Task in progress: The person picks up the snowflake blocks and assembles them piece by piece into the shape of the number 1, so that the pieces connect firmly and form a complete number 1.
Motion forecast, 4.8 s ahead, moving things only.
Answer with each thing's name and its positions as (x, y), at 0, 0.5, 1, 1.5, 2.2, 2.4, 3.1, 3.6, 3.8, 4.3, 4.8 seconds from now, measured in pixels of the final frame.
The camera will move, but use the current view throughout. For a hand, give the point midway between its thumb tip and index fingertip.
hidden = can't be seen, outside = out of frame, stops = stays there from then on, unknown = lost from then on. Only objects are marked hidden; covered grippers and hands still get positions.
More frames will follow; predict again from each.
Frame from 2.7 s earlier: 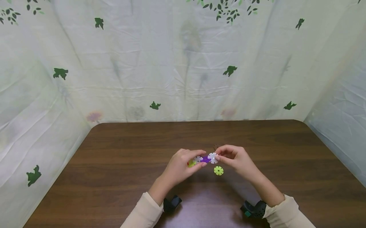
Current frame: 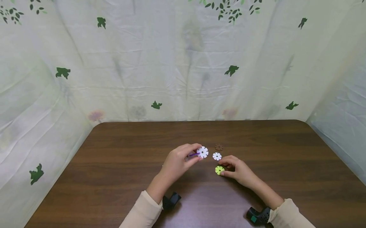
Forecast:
white snowflake block: (202, 152) (203, 152) (203, 152) (203, 153) (205, 155) (205, 156) (204, 154) (204, 156) (204, 157) (200, 159) (197, 158)
lime green snowflake block: (220, 170) (221, 169) (221, 160) (216, 151) (213, 154) (213, 154) (211, 153) (212, 155) (211, 155) (208, 158) (205, 156)
left hand: (197, 153) (197, 154) (197, 153) (197, 154) (199, 156) stops
right hand: (213, 168) (213, 168) (215, 159) (211, 152) (210, 155) (209, 155) (209, 154) (209, 155) stops

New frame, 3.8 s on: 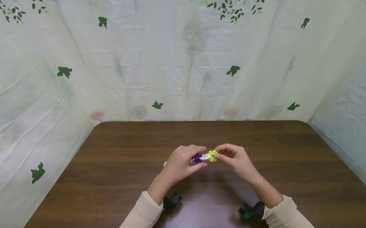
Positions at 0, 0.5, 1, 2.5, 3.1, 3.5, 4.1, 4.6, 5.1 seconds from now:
multicolored snowflake block chain: (196, 158) (195, 162) (192, 161) (185, 156) (186, 156) (186, 157) (188, 158) (190, 160) (192, 161)
white snowflake block: (205, 157) (201, 159) (198, 158) (191, 153) (192, 153) (192, 154) (194, 156) (196, 158) (198, 158)
lime green snowflake block: (212, 156) (209, 158) (206, 156) (199, 150) (200, 151) (200, 151) (202, 153) (204, 155) (206, 156)
left hand: (201, 158) (203, 159) (201, 157) (194, 151) (195, 152) (195, 153) (197, 155) (199, 156) (200, 157)
right hand: (209, 154) (207, 156) (207, 154) (212, 156) (214, 154) (215, 150) (212, 154) (211, 155) (210, 157)

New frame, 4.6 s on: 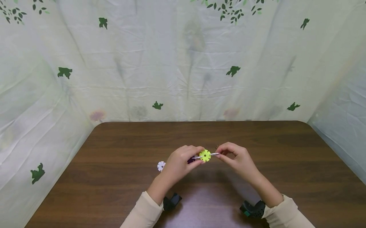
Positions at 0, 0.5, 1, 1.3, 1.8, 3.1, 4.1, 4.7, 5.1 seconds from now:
multicolored snowflake block chain: (190, 160) (192, 161) (191, 160) (191, 159) (192, 162) (185, 158) stops
white snowflake block: (197, 158) (198, 158) (198, 156) (197, 155) (196, 160) (189, 158) stops
lime green snowflake block: (205, 155) (206, 156) (206, 155) (206, 156) (204, 158) (195, 155) stops
white snowflake block: (214, 154) (214, 156) (214, 154) (214, 156) (211, 158) (203, 153) stops
right hand: (211, 155) (210, 157) (210, 157) (210, 156) (207, 157) (214, 146) stops

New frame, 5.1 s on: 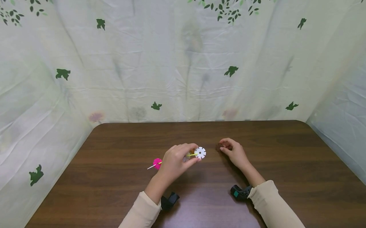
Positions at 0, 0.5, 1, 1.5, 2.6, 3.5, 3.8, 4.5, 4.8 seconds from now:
multicolored snowflake block chain: (182, 158) (182, 158) (181, 158) (182, 158) (182, 158) (193, 165) (205, 162) (212, 161) (213, 163)
white snowflake block: (186, 158) (186, 158) (185, 157) (186, 158) hidden (196, 157) (207, 154) (213, 153) (213, 154)
lime green snowflake block: (193, 155) (192, 155) (191, 154) (192, 155) (191, 153) (201, 151) (210, 146) (215, 146) (214, 147)
white snowflake block: (200, 153) (200, 153) (199, 152) (200, 153) (198, 149) (204, 144) (212, 139) stops
brown snowflake block: (220, 146) (218, 141) (212, 147) (209, 151) (204, 146) (210, 139) (217, 133) stops
left hand: (194, 154) (194, 154) (193, 153) (194, 155) (192, 151) (196, 151) (196, 155) (203, 160) (203, 160)
right hand: (215, 145) (215, 141) (209, 147) (206, 151) (204, 145) (203, 144) (211, 138) stops

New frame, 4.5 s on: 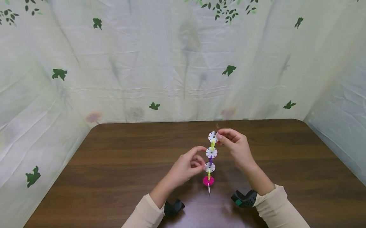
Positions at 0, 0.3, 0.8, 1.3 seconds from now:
multicolored snowflake block chain: (210, 161) (211, 162) (212, 165) (211, 171)
white snowflake block: (212, 153) (211, 154) (210, 157) (209, 163)
lime green snowflake block: (213, 146) (212, 146) (210, 150) (208, 157)
white snowflake block: (213, 137) (212, 139) (209, 143) (207, 151)
brown snowflake block: (217, 129) (215, 131) (209, 136) (207, 144)
left hand: (201, 159) (202, 159) (202, 162) (202, 168)
right hand: (212, 135) (210, 136) (207, 141) (204, 150)

